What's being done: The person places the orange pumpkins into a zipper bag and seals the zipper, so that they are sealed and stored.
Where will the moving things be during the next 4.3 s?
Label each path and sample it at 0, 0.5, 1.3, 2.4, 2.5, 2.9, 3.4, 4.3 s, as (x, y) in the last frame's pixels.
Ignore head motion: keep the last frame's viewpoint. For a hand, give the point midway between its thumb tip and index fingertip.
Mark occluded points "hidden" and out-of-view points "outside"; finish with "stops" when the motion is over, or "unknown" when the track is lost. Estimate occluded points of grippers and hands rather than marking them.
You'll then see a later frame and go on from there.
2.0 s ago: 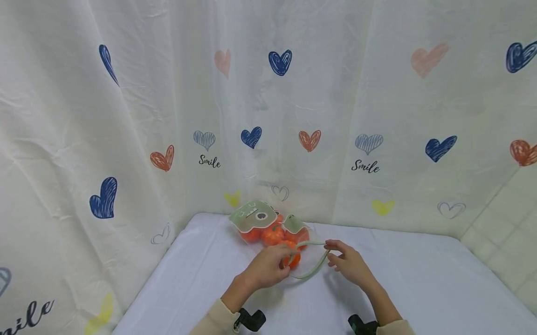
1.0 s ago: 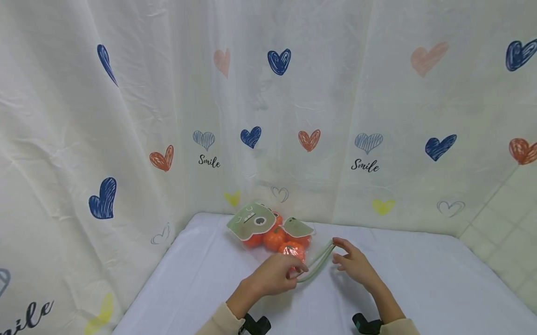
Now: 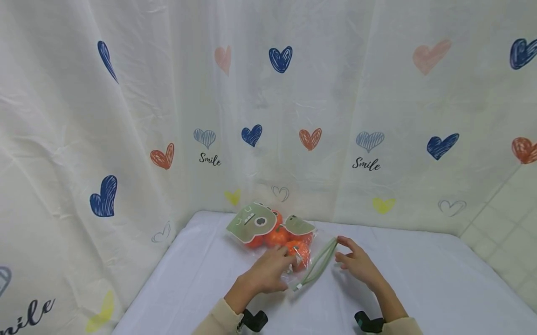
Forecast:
left hand: (299, 281) (302, 280) (310, 270) stops
right hand: (344, 248) (347, 243) (325, 276) stops

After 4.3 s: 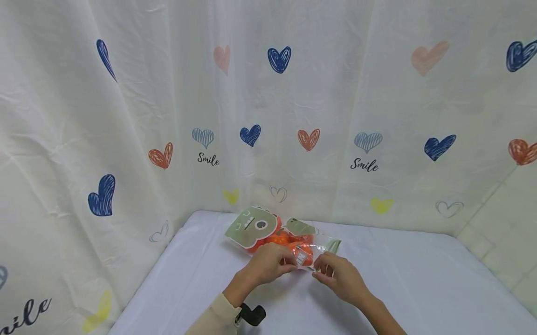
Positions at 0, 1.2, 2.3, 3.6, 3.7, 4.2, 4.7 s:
left hand: (304, 270) (298, 266) (294, 260) (288, 254) (287, 254) (284, 251) (283, 250)
right hand: (322, 276) (327, 274) (332, 273) (337, 272) (337, 272) (341, 271) (343, 270)

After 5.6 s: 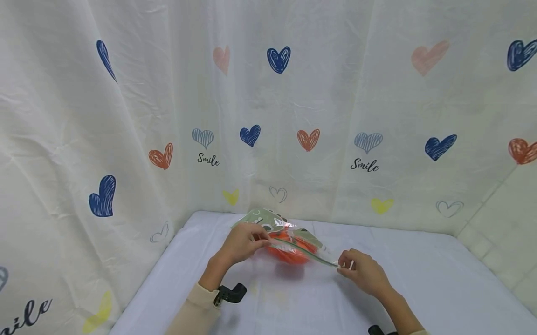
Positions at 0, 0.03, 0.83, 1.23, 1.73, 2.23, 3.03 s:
clear zipper bag with green print holding orange pumpkins: (284, 238) (284, 238) (284, 237) (284, 238) (286, 241) (287, 245) (289, 251)
left hand: (277, 245) (277, 244) (273, 241) (276, 243) (285, 252) (297, 267) (314, 292)

